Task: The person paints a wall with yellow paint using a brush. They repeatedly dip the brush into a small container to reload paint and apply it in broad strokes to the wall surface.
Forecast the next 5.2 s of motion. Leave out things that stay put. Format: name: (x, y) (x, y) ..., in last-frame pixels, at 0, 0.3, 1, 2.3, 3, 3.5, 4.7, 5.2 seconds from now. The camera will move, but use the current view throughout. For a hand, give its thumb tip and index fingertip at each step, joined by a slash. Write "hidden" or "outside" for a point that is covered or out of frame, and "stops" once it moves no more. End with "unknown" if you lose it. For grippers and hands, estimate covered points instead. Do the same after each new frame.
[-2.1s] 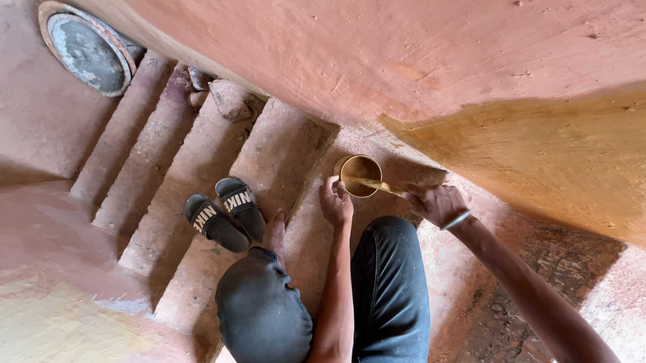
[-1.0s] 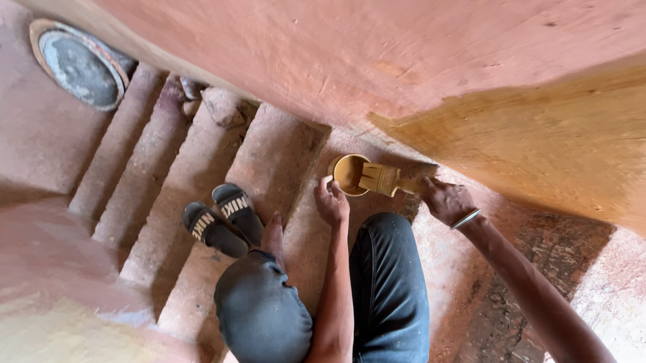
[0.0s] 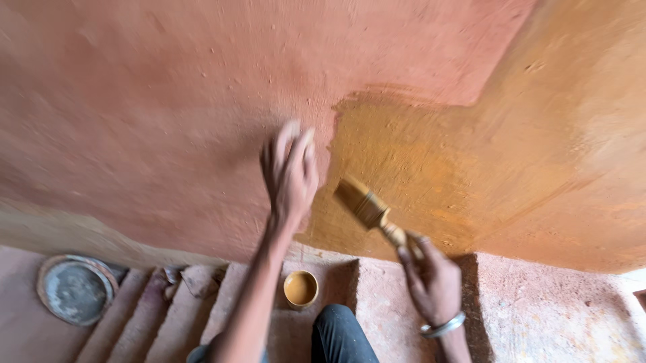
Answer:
wooden-handled paintbrush: (378, 217) (427, 172) (564, 171) (525, 179) (445, 158) (398, 162) (552, 190) (443, 165)
left hand: (309, 152)/(308, 137) (358, 69)/(363, 37) (362, 70)/(371, 36) (355, 72)/(366, 40) stops
right hand: (405, 250)/(405, 236) (459, 216)/(470, 191) (575, 220)/(599, 210) (503, 226)/(517, 224) (435, 202)/(448, 194) (402, 215)/(411, 204) (514, 228)/(529, 226) (446, 222)/(456, 208)

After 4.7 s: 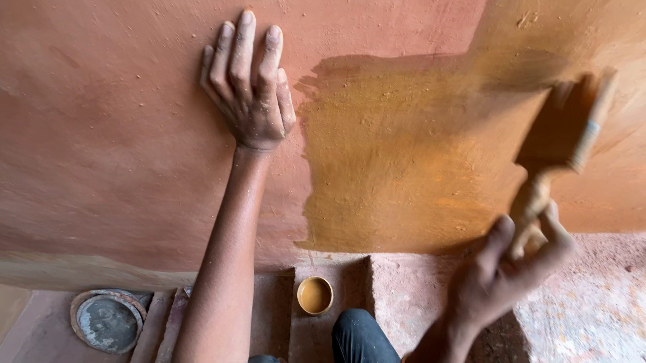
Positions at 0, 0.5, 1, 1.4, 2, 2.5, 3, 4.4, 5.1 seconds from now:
wooden-handled paintbrush: (545, 164) (413, 153) (545, 151) (463, 148) (427, 171) outside (414, 147) (515, 158) outside
left hand: (277, 71)/(276, 31) (278, 70)/(275, 27) (317, 99)/(286, 45) (303, 118)/(279, 64) (307, 137)/(287, 86) (312, 144)/(294, 92) (287, 146)/(275, 92) (283, 153)/(269, 101) (308, 152)/(296, 96)
right hand: (506, 216)/(523, 212) (425, 219)/(436, 201) (523, 218)/(526, 204) (470, 225)/(487, 207) (446, 247)/(465, 218) outside (432, 209)/(441, 185) (512, 223)/(521, 211) outside

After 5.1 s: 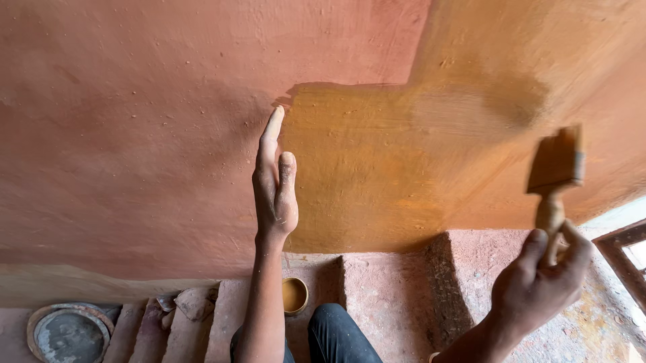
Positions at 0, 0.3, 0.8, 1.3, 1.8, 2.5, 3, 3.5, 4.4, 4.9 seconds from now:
wooden-handled paintbrush: (553, 186) (391, 167) (571, 197) (375, 175) (455, 187) (499, 203) (378, 183) (431, 189) (409, 198) (537, 212)
left hand: (283, 153)/(274, 111) (284, 160)/(271, 116) (336, 177)/(322, 135) (314, 180)/(296, 142) (292, 176)/(282, 144) (268, 187)/(269, 144) (276, 194)/(276, 152) (291, 190)/(285, 155) (292, 190)/(285, 157) (301, 192)/(292, 160)
right hand: (544, 233)/(549, 229) (398, 223)/(403, 209) (562, 241)/(568, 238) (396, 227)/(403, 208) (448, 230)/(457, 220) (486, 248)/(494, 247) (386, 228)/(395, 213) (420, 227)/(426, 221) (409, 242)/(415, 234) (520, 248)/(526, 246)

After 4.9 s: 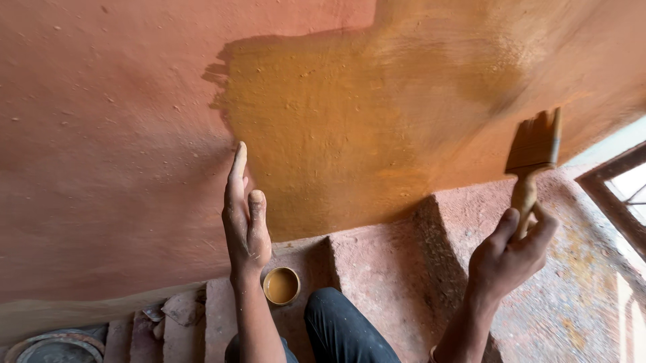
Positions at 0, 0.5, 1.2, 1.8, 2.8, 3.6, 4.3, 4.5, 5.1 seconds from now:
wooden-handled paintbrush: (530, 168) (320, 187) (297, 192) (403, 170) (322, 190) (309, 195) (306, 198) (301, 181) (287, 234)
left hand: (253, 191)/(239, 151) (232, 192)/(220, 151) (217, 190)/(204, 157) (238, 182)/(223, 146) (237, 189)/(222, 151) (256, 191)/(237, 150) (226, 191)/(210, 156) (218, 194)/(203, 157) (235, 194)/(218, 162)
right hand: (516, 211)/(522, 207) (355, 233)/(360, 211) (326, 246)/(327, 230) (404, 216)/(403, 210) (341, 240)/(344, 225) (339, 245)/(340, 228) (320, 248)/(325, 226) (315, 243)/(310, 223) (292, 259)/(292, 261)

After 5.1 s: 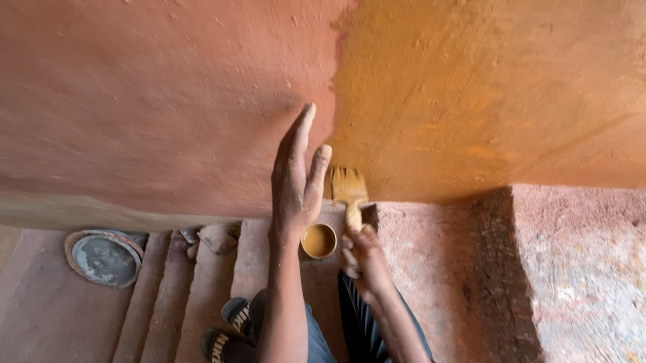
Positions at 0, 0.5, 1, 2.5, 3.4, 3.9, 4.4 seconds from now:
wooden-handled paintbrush: (351, 198) (361, 165) (363, 166) (360, 193) (414, 160) (362, 192) (386, 126)
left hand: (325, 142)/(308, 103) (329, 141)/(314, 104) (328, 139)/(312, 102) (337, 166)/(331, 134) (347, 162)/(339, 127) (338, 158)/(328, 123) (326, 147)/(314, 105)
right hand: (352, 224)/(351, 226) (357, 214)/(354, 212) (366, 214)/(356, 210) (364, 222)/(354, 220) (410, 218)/(399, 195) (366, 225)/(358, 228) (380, 186)/(374, 175)

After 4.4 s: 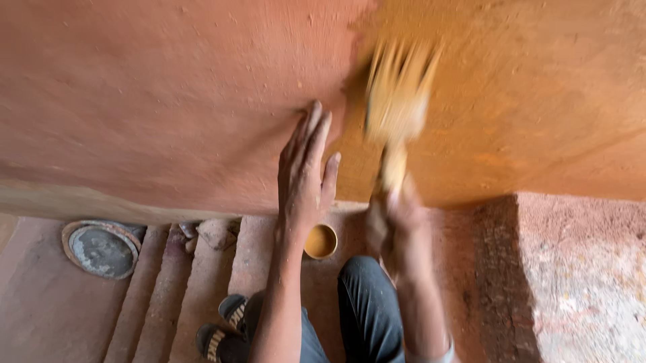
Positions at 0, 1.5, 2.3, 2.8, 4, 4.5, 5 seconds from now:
wooden-handled paintbrush: (396, 133) (472, 86) (509, 78) (408, 197) (478, 121) (427, 180) (406, 200)
left hand: (334, 151)/(324, 108) (349, 152)/(353, 113) (403, 107)/(406, 40) (412, 117)/(417, 54) (428, 118)/(432, 56) (414, 113)/(418, 52) (412, 110)/(416, 50)
right hand: (387, 193)/(381, 181) (457, 180)/(435, 154) (492, 197)/(469, 169) (414, 241)/(400, 232) (475, 211)/(452, 190) (432, 243)/(416, 232) (408, 253)/(397, 238)

